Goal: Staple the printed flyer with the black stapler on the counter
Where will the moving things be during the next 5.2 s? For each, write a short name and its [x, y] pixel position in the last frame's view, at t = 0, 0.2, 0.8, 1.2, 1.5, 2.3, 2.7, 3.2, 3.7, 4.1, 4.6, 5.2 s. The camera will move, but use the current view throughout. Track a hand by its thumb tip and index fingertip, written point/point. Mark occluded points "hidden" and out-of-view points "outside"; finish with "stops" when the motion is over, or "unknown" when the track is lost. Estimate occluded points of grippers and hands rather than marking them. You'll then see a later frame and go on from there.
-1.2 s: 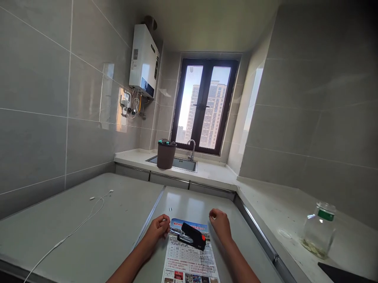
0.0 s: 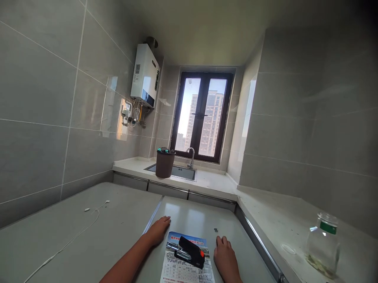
black stapler: [190, 252] [190, 252] [190, 252] [190, 252] [190, 252] [190, 252] [185, 249] [182, 256] [182, 257] [190, 251] [191, 257] [186, 263]
right hand: [220, 248]/[216, 241] [220, 248]/[215, 240] [221, 248]/[215, 239] [220, 248]/[215, 238] [220, 248]/[215, 239] [208, 240]/[204, 237] [189, 258]/[186, 242] [189, 267]/[183, 250] [189, 268]/[183, 250] [191, 258]/[190, 243] [193, 261]/[195, 245] [187, 271]/[187, 251]

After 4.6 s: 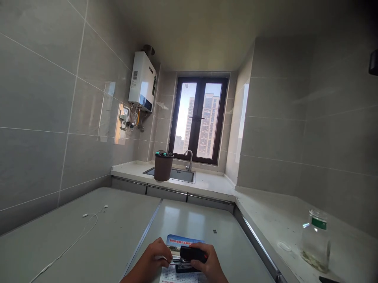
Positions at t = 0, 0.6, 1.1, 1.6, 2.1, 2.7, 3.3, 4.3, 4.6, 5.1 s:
black stapler: [190, 258] [185, 265] [184, 266] [185, 261] [237, 238] [222, 237] [216, 237] stops
printed flyer: [183, 274] [183, 274] [183, 274] [183, 274] [183, 274] [183, 274] [187, 265] [181, 255] [183, 248] [183, 247]
left hand: [170, 262]/[170, 264] [173, 275]/[171, 261] [173, 275]/[171, 263] [171, 268]/[169, 259] [169, 246]/[168, 252] [165, 262]/[172, 244] [164, 260]/[173, 249] [166, 250]/[170, 235] [166, 243]/[168, 229] [166, 242]/[167, 227]
right hand: [192, 262]/[194, 246] [186, 273]/[187, 252] [185, 275]/[185, 254] [186, 267]/[187, 249] [235, 233]/[241, 235] [221, 234]/[225, 233] [216, 237]/[219, 233] stops

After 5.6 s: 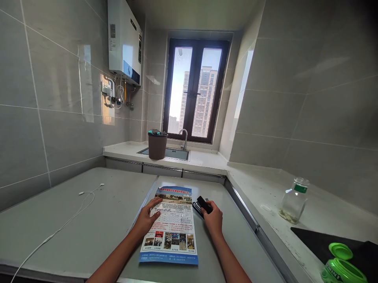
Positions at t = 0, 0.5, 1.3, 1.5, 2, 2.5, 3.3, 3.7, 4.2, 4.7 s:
black stapler: [203, 207] [201, 207] [198, 214] [197, 218] [194, 223] [194, 224] [191, 227] [189, 226] [195, 205] [172, 210]
printed flyer: [171, 222] [171, 222] [168, 221] [165, 221] [165, 221] [159, 221] [156, 222] [157, 220] [157, 225] [171, 232]
left hand: [161, 211]/[162, 199] [161, 211]/[162, 200] [159, 212]/[161, 201] [158, 213]/[161, 201] [159, 215]/[164, 202] [159, 215]/[164, 202] [158, 215]/[164, 202] [158, 216]/[164, 203] [160, 220]/[164, 204] [156, 215]/[160, 205]
right hand: [203, 208]/[205, 203] [203, 210]/[202, 202] [199, 217]/[196, 209] [198, 223]/[194, 215] [191, 225]/[187, 221] [190, 226]/[187, 224] [190, 229]/[189, 230] [191, 231]/[188, 228] [200, 212]/[196, 203] [177, 218]/[175, 208]

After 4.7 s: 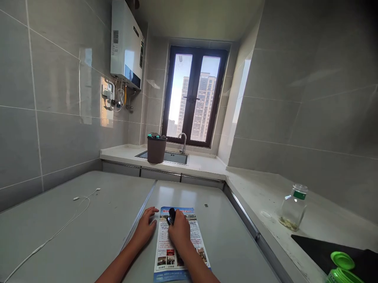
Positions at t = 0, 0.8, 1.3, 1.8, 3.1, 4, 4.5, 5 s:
black stapler: [171, 217] [207, 226] [207, 228] hidden [152, 228] [155, 228] [180, 227] [180, 224]
printed flyer: [177, 244] [208, 245] [208, 241] hidden [154, 243] [156, 245] [183, 243] [183, 245]
small strip of staples: [206, 205] [206, 205] [206, 205] hidden [158, 202] stops
left hand: [155, 222]/[159, 212] [155, 220]/[158, 215] [154, 216]/[156, 214] [153, 215]/[155, 212] [137, 221]/[140, 216] [138, 218]/[141, 213] [161, 233]/[166, 233] [160, 241]/[165, 233]
right hand: [176, 225]/[174, 215] [204, 221]/[207, 219] [209, 212]/[206, 210] unknown

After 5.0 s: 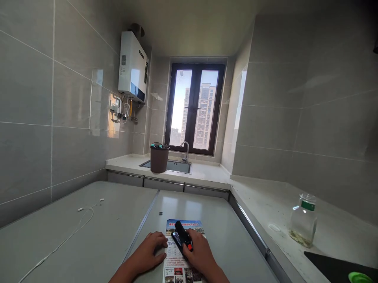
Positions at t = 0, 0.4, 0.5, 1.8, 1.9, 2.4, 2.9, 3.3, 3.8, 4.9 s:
left hand: [162, 256]/[167, 247] [161, 258]/[166, 249] [161, 258]/[167, 249] [165, 257]/[170, 252] [165, 257]/[171, 251] [165, 259]/[168, 251] [164, 247]/[167, 252] [160, 226]/[160, 224] [158, 230]/[161, 228] [165, 239]/[165, 239]
right hand: [186, 245]/[185, 236] [192, 238]/[187, 229] [192, 238]/[187, 229] [195, 227]/[193, 242] [195, 227]/[193, 241] [195, 228]/[197, 242] [186, 246]/[185, 232] [191, 239]/[184, 232] [185, 244]/[178, 242] [189, 242]/[189, 234]

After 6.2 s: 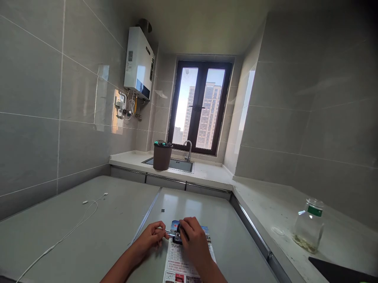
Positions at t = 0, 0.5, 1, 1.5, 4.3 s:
black stapler: [180, 233] [187, 236] stops
left hand: [166, 230]/[164, 233] [166, 227]/[163, 232] [165, 225]/[161, 231] [162, 220]/[158, 228] [164, 224]/[168, 217]
right hand: [184, 228]/[178, 224] [219, 226]/[217, 227] [217, 226]/[215, 225] [220, 226]/[218, 228] unknown

